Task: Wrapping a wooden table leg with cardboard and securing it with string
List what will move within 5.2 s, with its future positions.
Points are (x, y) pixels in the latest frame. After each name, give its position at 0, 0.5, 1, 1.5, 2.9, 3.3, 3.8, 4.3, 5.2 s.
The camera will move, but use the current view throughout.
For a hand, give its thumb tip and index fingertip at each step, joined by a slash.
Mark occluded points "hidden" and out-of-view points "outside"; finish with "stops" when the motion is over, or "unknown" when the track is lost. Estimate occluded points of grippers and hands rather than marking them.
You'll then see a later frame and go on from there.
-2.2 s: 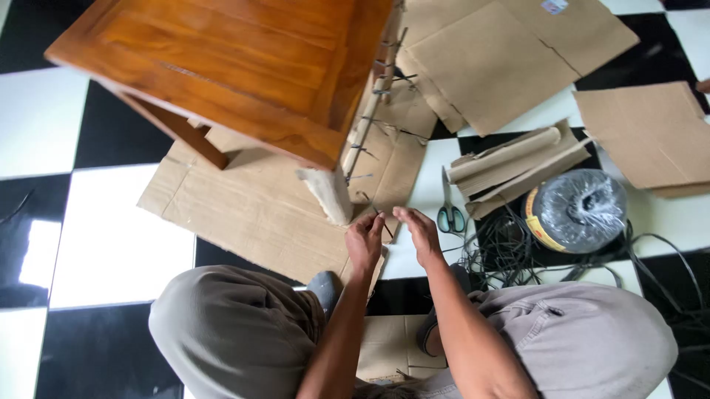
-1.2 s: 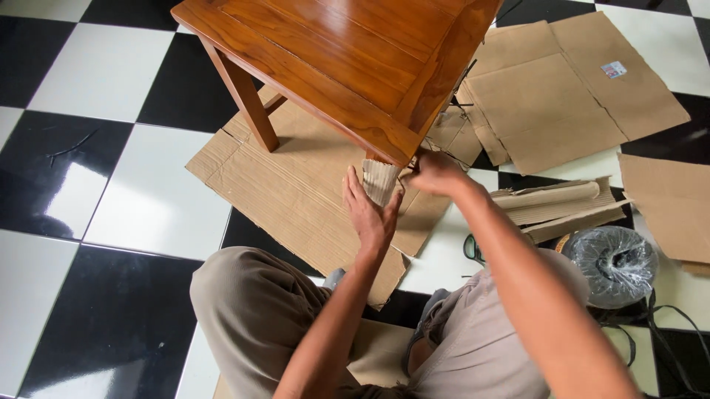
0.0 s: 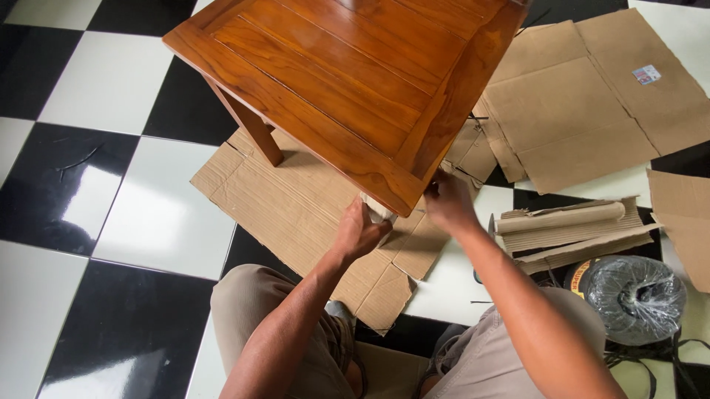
corrugated cardboard sleeve: (377, 212) (374, 209) (367, 219) (364, 217) stops
short black string: (427, 191) (403, 191) (378, 191) (351, 191) (352, 200) (360, 210) (371, 222) (372, 222) (378, 215)
left hand: (386, 228)/(381, 204) (386, 226)/(382, 197) (349, 209)/(350, 162) (354, 200)/(366, 181) (349, 207)/(351, 213) (358, 214)/(362, 216) (366, 227)/(369, 227) (372, 227)/(372, 231) (382, 223)/(381, 222)
right hand: (425, 188)/(425, 193) (371, 216)/(381, 197) (367, 212)/(376, 188) (361, 217)/(371, 181) (365, 214)/(369, 195) (367, 219)/(376, 196) (399, 225)/(396, 208) (380, 233)/(378, 229) (386, 227)/(386, 225)

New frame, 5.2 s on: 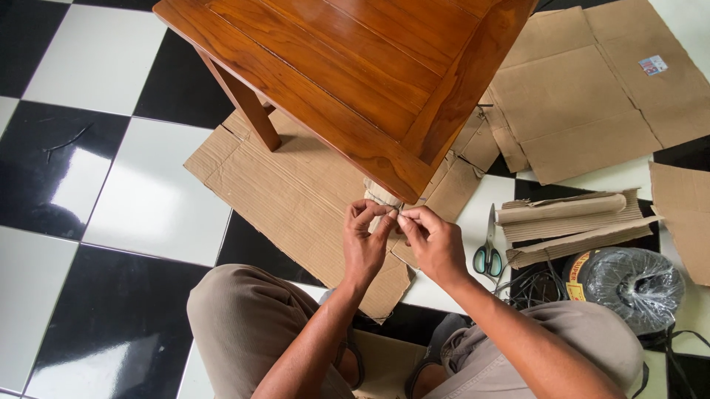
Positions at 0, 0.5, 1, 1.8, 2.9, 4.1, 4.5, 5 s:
short black string: (392, 207) (386, 217) (382, 218) (382, 215) (390, 220) (385, 217) stops
left hand: (396, 215)/(394, 214) (387, 224)/(387, 228) (392, 233)/(389, 237) (391, 237)/(390, 239) (392, 225)/(389, 231) (386, 232)/(385, 233) (370, 211)/(384, 214) (376, 212)/(382, 218)
right hand: (401, 220)/(400, 217) (392, 235)/(390, 242) (390, 245)/(392, 252) (388, 228)/(384, 222) (405, 242)/(405, 246) (397, 229)/(389, 227) (399, 224)/(396, 227) (396, 223)/(396, 219)

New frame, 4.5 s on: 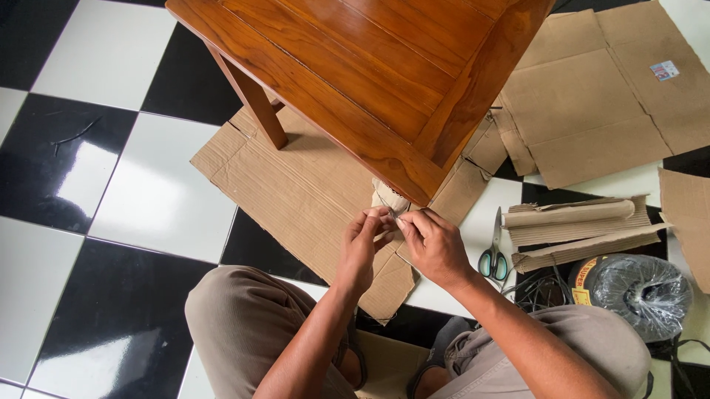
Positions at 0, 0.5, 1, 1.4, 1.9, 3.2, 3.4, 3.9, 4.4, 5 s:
left hand: (374, 209)/(388, 212) (380, 210)/(386, 216) (392, 231)/(389, 223) (380, 212)/(376, 215) (376, 202)/(375, 207) (373, 203)/(375, 207) (385, 216)/(384, 220) (409, 228)/(404, 231) (410, 236)/(407, 233) (402, 238)/(400, 234)
right hand: (404, 222)/(400, 225) (400, 222)/(400, 217) (401, 227)/(395, 223) (417, 217)/(421, 216) (415, 204)/(426, 210) (410, 214)/(418, 233) (409, 224)/(407, 226) (406, 241)/(403, 239) (407, 220)/(407, 220) (409, 224)/(404, 222)

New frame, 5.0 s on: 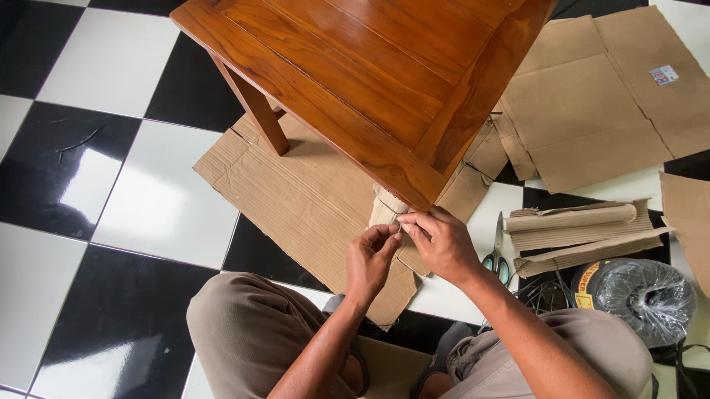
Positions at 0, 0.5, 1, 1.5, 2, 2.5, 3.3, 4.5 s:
left hand: (400, 238)/(398, 233) (385, 214)/(395, 221) (395, 216)/(397, 220) (391, 217)/(397, 220) (392, 217)/(397, 219) (394, 224)/(393, 215) (388, 215)/(388, 218) (401, 216)/(399, 219)
right hand: (406, 224)/(401, 221) (403, 224)/(399, 222) (404, 224)/(402, 221) (401, 219)/(398, 215) (404, 218)/(398, 219) (404, 219)/(399, 217) (403, 218)/(401, 217) (402, 232)/(407, 237)

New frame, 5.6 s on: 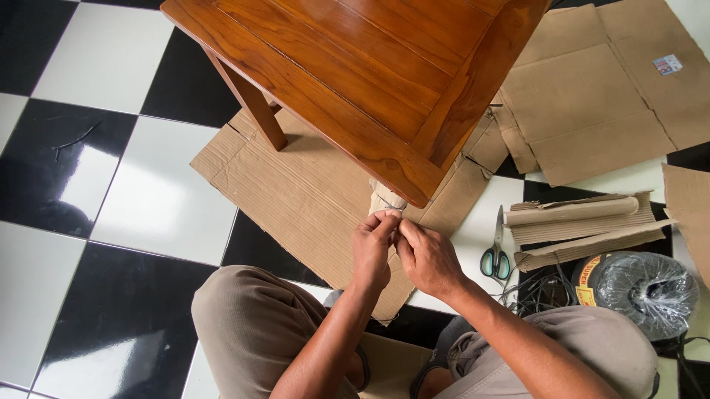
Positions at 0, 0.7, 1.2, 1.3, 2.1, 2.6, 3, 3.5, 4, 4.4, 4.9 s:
short black string: hidden hidden hidden hidden (497, 285) (503, 268) (484, 240) (446, 242) (476, 153) (423, 196) (409, 202)
left hand: (400, 217)/(400, 217) (404, 221)/(404, 223) (444, 252)/(445, 257) (450, 260)/(448, 264) (443, 294)/(440, 292) (449, 287)/(445, 284) (492, 267)/(490, 270) (446, 241)/(442, 243) (383, 211)/(373, 203) (373, 188)/(382, 183) (368, 187)/(375, 185)
right hand: (401, 237)/(400, 244) (415, 266)/(419, 270) (485, 263)/(482, 268) (499, 267)/(495, 275) (492, 300)/(487, 285) (501, 266)/(499, 269) (497, 245)/(484, 242) (452, 246)/(450, 250) (483, 166)/(488, 167) (418, 192)/(415, 195) (410, 203)/(414, 203)

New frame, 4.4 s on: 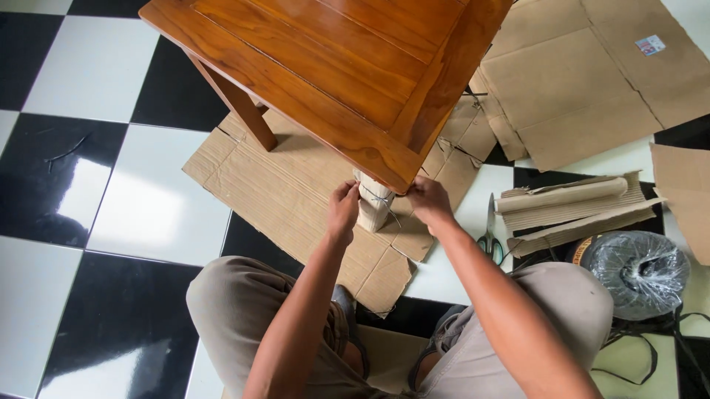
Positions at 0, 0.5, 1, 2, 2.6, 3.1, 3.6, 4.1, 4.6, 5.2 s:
short black string: (408, 193) (395, 199) (392, 205) (373, 220) (388, 215) (374, 222) (372, 226) (370, 228) (368, 224) (366, 222)
left hand: (358, 187)/(366, 182) (353, 186)/(361, 184) (344, 210)/(345, 210) (372, 223)/(372, 221) (376, 223)/(376, 221) (377, 224)/(376, 222) (373, 229)/(373, 229) (377, 234)/(375, 232) (375, 239)/(376, 239) (364, 236)/(367, 231)
right hand: (403, 190)/(401, 192) (397, 201)/(401, 201) (396, 206)/(399, 206) (379, 227)/(377, 228) (397, 224)/(393, 221) (387, 231)/(378, 225) (379, 240)/(375, 237) (373, 250)/(375, 255) (376, 225)/(379, 227) (374, 228)/(367, 225)

